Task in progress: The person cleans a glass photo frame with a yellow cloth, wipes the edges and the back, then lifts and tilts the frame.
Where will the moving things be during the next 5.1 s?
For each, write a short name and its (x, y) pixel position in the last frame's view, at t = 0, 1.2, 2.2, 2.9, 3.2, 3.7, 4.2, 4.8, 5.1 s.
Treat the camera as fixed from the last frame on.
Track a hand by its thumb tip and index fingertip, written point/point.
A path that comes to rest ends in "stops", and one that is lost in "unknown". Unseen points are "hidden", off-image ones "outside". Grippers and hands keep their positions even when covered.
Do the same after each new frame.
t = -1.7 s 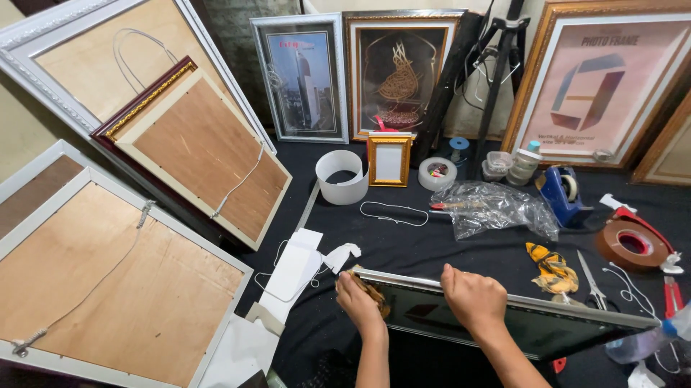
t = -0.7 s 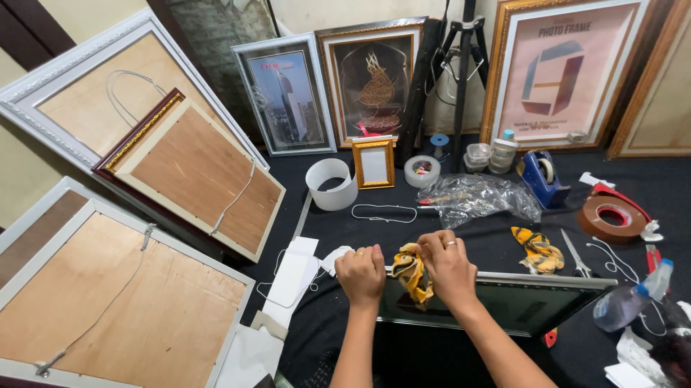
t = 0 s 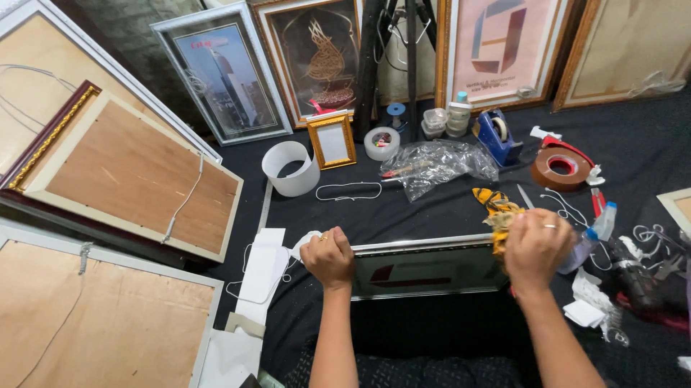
silver photo frame with mint insert: (426, 267) (438, 267) (430, 280) (430, 283) (442, 298) (439, 299) (442, 302) stops
yellow patterned cloth: (502, 225) (567, 239) (530, 293) (550, 299) (548, 312) (533, 309) (531, 313) (523, 303) (399, 321)
left hand: (337, 229)/(341, 245) (332, 234)/(335, 244) (329, 285)/(313, 273) (338, 302)/(339, 309) (367, 301)/(360, 302) (361, 305)/(360, 320) (356, 310)/(355, 320) (359, 307)/(363, 317) (357, 309)/(366, 318)
right hand: (522, 216)/(525, 225) (593, 229)/(591, 214) (533, 305)/(514, 291) (533, 290)/(535, 288) (533, 299)/(539, 303) (515, 298)/(526, 308) (523, 312)/(528, 311) (518, 310)/(541, 296) (402, 329)/(394, 319)

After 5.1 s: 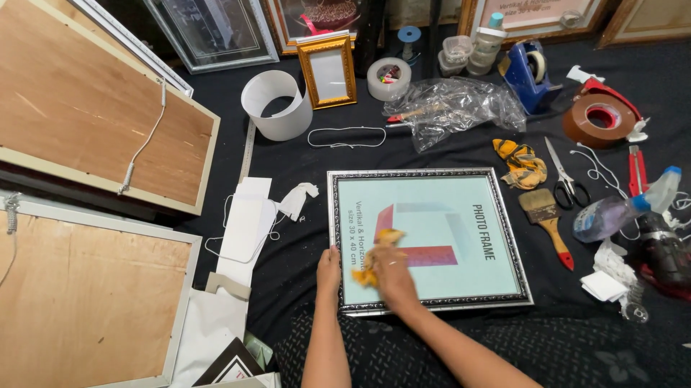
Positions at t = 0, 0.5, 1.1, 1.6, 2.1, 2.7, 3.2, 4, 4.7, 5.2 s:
silver photo frame with mint insert: (423, 239) (420, 239) (417, 239) (423, 241) (421, 238) (419, 241) (420, 243) (410, 250) (411, 251) (404, 243)
yellow patterned cloth: (376, 258) (469, 220) (422, 187) (339, 186) (482, 224) (475, 254) (344, 271) (464, 277) (464, 277) (414, 250)
left hand: (334, 246)/(342, 254) (330, 246)/(339, 252) (328, 249)/(337, 263) (329, 251)/(336, 267) (329, 248)/(340, 255) (326, 252)/(336, 259) (333, 251)/(336, 257) (323, 254)/(323, 261) (355, 265)/(337, 249) (431, 260)/(430, 262)
right hand: (378, 266)/(371, 256) (478, 234)/(483, 219) (433, 185)/(434, 185) (343, 212)/(337, 196) (478, 235)/(483, 229) (487, 275)/(485, 255) (354, 298)/(341, 282) (498, 265)/(509, 268) (497, 257)/(491, 265) (487, 250)/(482, 258)

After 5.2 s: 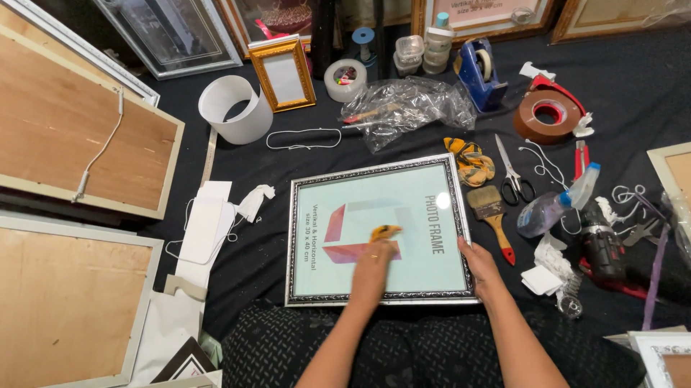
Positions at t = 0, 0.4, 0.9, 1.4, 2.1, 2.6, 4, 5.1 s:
silver photo frame with mint insert: (380, 231) (376, 230) (377, 230) (375, 233) (370, 245) (371, 247) (368, 243) (363, 240)
yellow patterned cloth: (383, 236) (349, 249) (338, 246) (437, 233) (350, 218) (316, 203) (419, 188) (412, 222)
left hand: (398, 245)/(400, 247) (371, 248)/(370, 244) (338, 270)/(341, 266) (453, 261)/(465, 232) (365, 214)/(372, 210) (324, 215)/(317, 205) (435, 195)/(444, 177) (416, 251)/(415, 234)
right hand: (458, 235)/(455, 244) (456, 233)/(453, 243) (458, 232)/(456, 241) (457, 232)/(454, 238) (452, 241)/(439, 243) (455, 243)/(442, 246) (453, 243)/(442, 246) (446, 241)/(434, 246)

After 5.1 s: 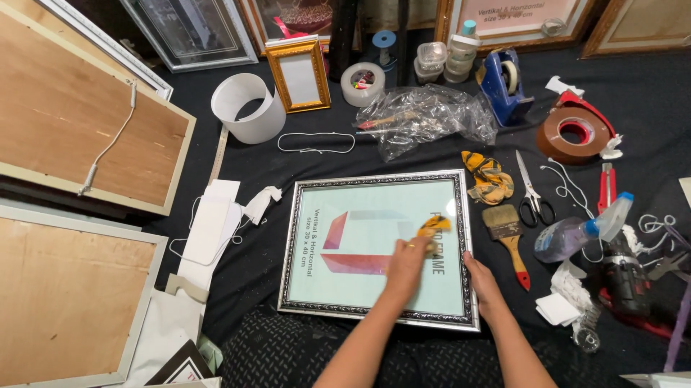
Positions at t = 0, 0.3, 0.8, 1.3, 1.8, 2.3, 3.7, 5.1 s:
silver photo frame with mint insert: (378, 246) (378, 246) (384, 244) (382, 243) (383, 245) (385, 244) (385, 250) (392, 248)
yellow patterned cloth: (431, 231) (301, 262) (445, 251) (321, 261) (449, 267) (320, 261) (363, 221) (315, 196)
left hand: (433, 261)/(433, 243) (302, 275)/(298, 259) (437, 282)/(442, 266) (331, 257)/(332, 260) (447, 301)/(452, 286) (305, 276)/(308, 267) (380, 230)/(380, 212) (308, 210)/(312, 201)
right hand: (465, 253)/(451, 257) (460, 246)/(454, 250) (463, 246)/(456, 252) (463, 242)/(460, 247) (468, 246)/(454, 253) (466, 242)/(465, 246) (472, 251)/(459, 253) (478, 252)/(462, 256)

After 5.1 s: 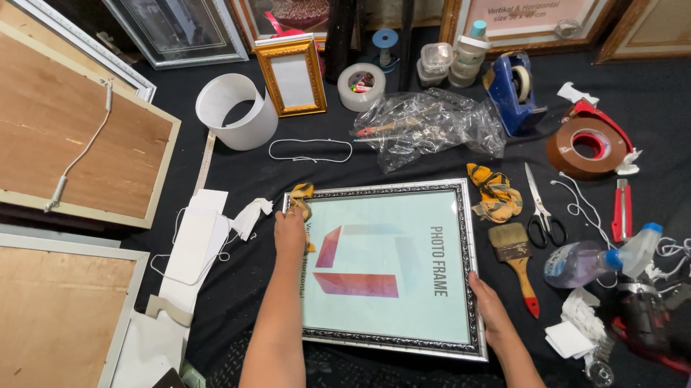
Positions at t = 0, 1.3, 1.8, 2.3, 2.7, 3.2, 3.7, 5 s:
silver photo frame with mint insert: (381, 265) (373, 257) (376, 256) (379, 256) (376, 255) (377, 259) (375, 250) (398, 236)
yellow patterned cloth: (301, 205) (398, 301) (293, 256) (308, 200) (359, 188) (387, 221) (374, 253) hidden
left hand: (294, 220)/(298, 210) (381, 316)/(386, 302) (292, 274)/(296, 261) (300, 209)/(304, 202) (373, 199)/(375, 186) (390, 233)/(397, 225) (389, 263)/(397, 244) (270, 263)/(264, 232)
right hand: (471, 273)/(454, 275) (460, 263)/(445, 269) (463, 261)/(457, 263) (470, 262)/(457, 266) (466, 260)/(452, 263) (466, 264)/(455, 269) (461, 255)/(449, 259) (489, 252)/(469, 251)

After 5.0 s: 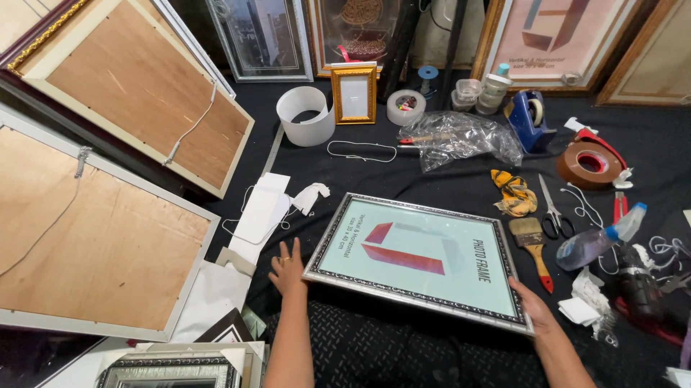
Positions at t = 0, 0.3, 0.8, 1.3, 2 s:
silver photo frame with mint insert: (419, 258) (426, 260) (433, 262) (432, 252) (435, 233)
left hand: (298, 268)/(295, 239) (329, 249)/(337, 230) (333, 253)/(337, 238) (320, 251)/(331, 236) (334, 233)/(324, 221)
right hand: (508, 277)/(488, 277) (528, 293)/(521, 280) (538, 274)/(518, 279) (555, 247)/(518, 277) (511, 249)/(519, 246)

